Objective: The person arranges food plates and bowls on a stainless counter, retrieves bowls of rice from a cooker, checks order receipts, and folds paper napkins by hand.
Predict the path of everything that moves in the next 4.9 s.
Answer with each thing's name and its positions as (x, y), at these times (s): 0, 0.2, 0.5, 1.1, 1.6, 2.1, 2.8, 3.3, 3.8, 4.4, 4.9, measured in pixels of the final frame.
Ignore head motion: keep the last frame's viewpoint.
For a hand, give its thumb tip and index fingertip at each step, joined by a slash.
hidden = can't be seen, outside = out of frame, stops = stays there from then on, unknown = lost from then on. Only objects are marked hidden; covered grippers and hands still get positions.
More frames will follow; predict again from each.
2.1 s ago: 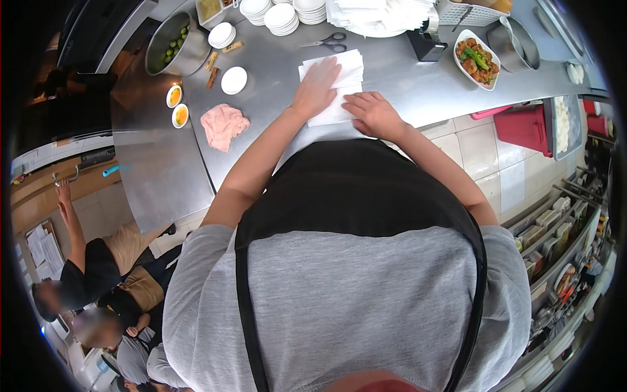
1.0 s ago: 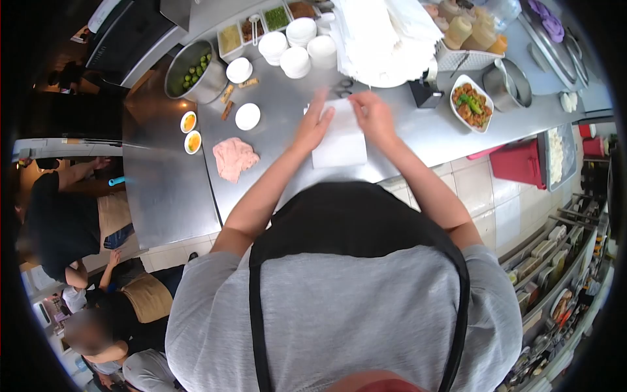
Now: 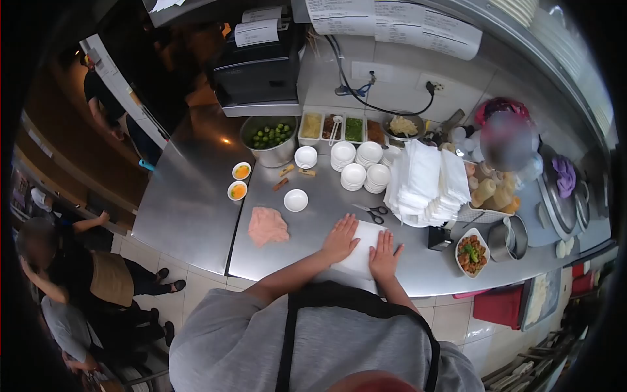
bunch of folded white napkins: (362, 235) (366, 236) (368, 235) (369, 238) (368, 235) (363, 236) (365, 240) (436, 156) (429, 168) stops
printed order receipt: (257, 33) (257, 33) (257, 33) (257, 33) (257, 33) (257, 33) (257, 33) (257, 33) (257, 33) (255, 32) (349, 155)
printed order receipt: (262, 15) (262, 15) hidden hidden hidden hidden hidden hidden hidden (266, 15) (336, 120)
left hand: (358, 237)/(356, 218) (358, 237)/(356, 218) (358, 235)/(356, 216) (364, 246)/(363, 221) (364, 246)/(370, 229) (351, 235)/(340, 207) (350, 241)/(353, 217) (340, 217)/(337, 192) (331, 216)/(333, 204) (238, 29)/(215, 21) (331, 158)/(301, 113)
right hand: (369, 245)/(381, 229) (381, 252)/(391, 236) (379, 256)/(382, 248) (385, 250)/(389, 245) (387, 250)/(392, 246) (375, 244)/(387, 224) (373, 249)/(384, 229) (441, 173)/(463, 155) (434, 168)/(445, 151) (400, 181)/(409, 163) (373, 189)/(402, 142)

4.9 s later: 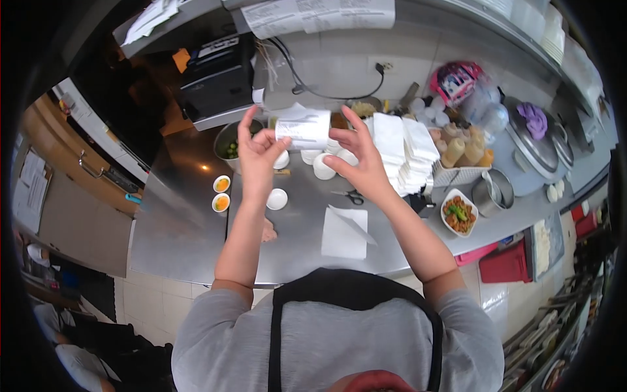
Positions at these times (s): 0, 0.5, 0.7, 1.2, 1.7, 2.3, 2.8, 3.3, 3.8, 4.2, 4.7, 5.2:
printed order receipt: (303, 130) (340, 172) (377, 70) (404, 14) hidden hidden hidden hidden hidden hidden hidden hidden
printed order receipt: (295, 114) (288, 139) (292, 159) (281, 206) (236, 279) outside hidden hidden hidden hidden hidden hidden
left hand: (288, 137)/(257, 107) (286, 138)/(274, 120) (291, 159)/(279, 133) (286, 214)/(283, 193) (223, 273)/(200, 260) outside unknown
right hand: (329, 154)/(346, 109) (355, 162)/(343, 153) (398, 83)/(393, 73) (412, 55)/(420, 45) (253, 275)/(242, 273) outside unknown

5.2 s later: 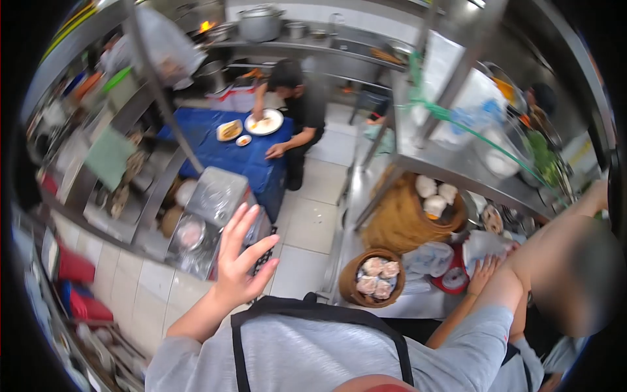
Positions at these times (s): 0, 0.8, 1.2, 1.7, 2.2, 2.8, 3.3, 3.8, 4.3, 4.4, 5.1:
left hand: (272, 258)/(273, 238) outside unknown

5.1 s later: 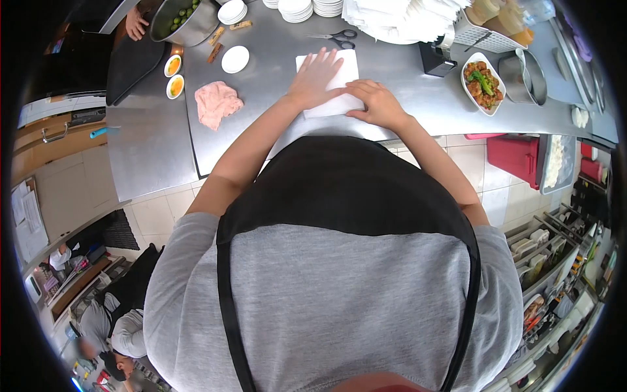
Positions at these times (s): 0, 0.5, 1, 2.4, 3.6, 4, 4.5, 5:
white paper napkin: (328, 69) (328, 66) (328, 35) (300, 31) (317, 41) (318, 40) (313, 31) (329, 60)
white paper napkin: (331, 101) (331, 97) (331, 67) (328, 68) (328, 68) (328, 68) (326, 69) hidden
left hand: (345, 86)/(342, 57) (328, 77)/(340, 57) (322, 45)/(331, 25) (295, 42)/(304, 41) (309, 51)/(311, 42) (310, 50)/(310, 41) (304, 41)/(305, 32) (335, 75)/(336, 52)
right hand: (353, 105)/(349, 86) (358, 102)/(347, 87) (346, 64)/(355, 64) (359, 95)/(355, 90) (346, 107)/(339, 95) (345, 106)/(341, 95) (340, 75)/(344, 68) (345, 66)/(350, 59)

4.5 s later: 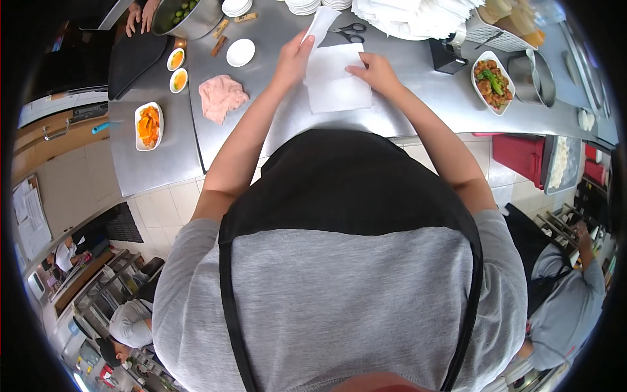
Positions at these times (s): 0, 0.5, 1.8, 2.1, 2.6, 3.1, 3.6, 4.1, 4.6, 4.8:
white paper napkin: (321, 24) (337, 54) (337, 62) stops
pink cloth: (222, 97) (222, 97) (222, 97) (222, 97) (222, 97) (243, 113) (261, 54) (268, 58) stops
white dish of orange food: (149, 126) (149, 126) (141, 129) (141, 130) (144, 138) (171, 134) (200, 113) stops
left hand: (312, 34)/(313, 25) (343, 69)/(345, 46) (153, 142)/(158, 136) (152, 136)/(155, 131) (158, 150)/(158, 143) (181, 160)/(181, 144) (202, 139)/(203, 126) stops
right hand: (349, 70)/(353, 63) (354, 60)/(359, 53) (313, 75)/(310, 48) (318, 79)/(315, 51) (267, 90)/(250, 72) (252, 117)/(247, 115) (263, 63)/(262, 59) unknown

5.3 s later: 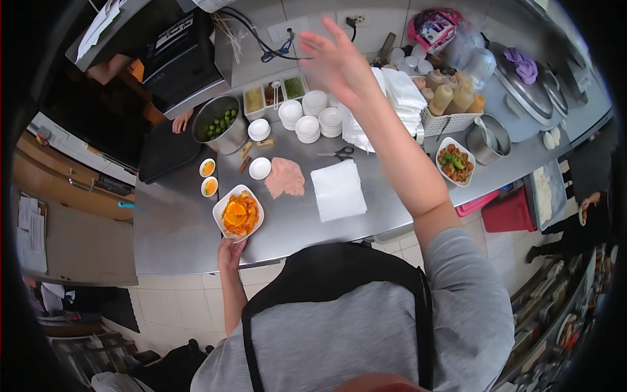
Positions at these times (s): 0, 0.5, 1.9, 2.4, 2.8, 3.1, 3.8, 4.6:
white dish of fried chicken with herbs: (583, 214) (583, 214) (439, 197) (421, 183) stops
small white bowl of rice: hidden hidden (548, 140) (548, 140) (548, 140) (548, 140) (550, 146) (516, 171)
left hand: (232, 235)/(232, 226) (230, 230)/(230, 224) (403, 191)/(399, 201) (400, 177)/(383, 177) (518, 150)/(516, 135) (556, 167)/(557, 146) (553, 154)/(554, 136) (531, 176)/(516, 158)
right hand: (319, 55)/(328, 20) (388, 225)/(385, 219) (456, 230)/(445, 215) (464, 207)/(451, 200) (542, 165)/(537, 160) (562, 162)/(560, 161) (557, 137)/(563, 136) (553, 140)/(559, 145)

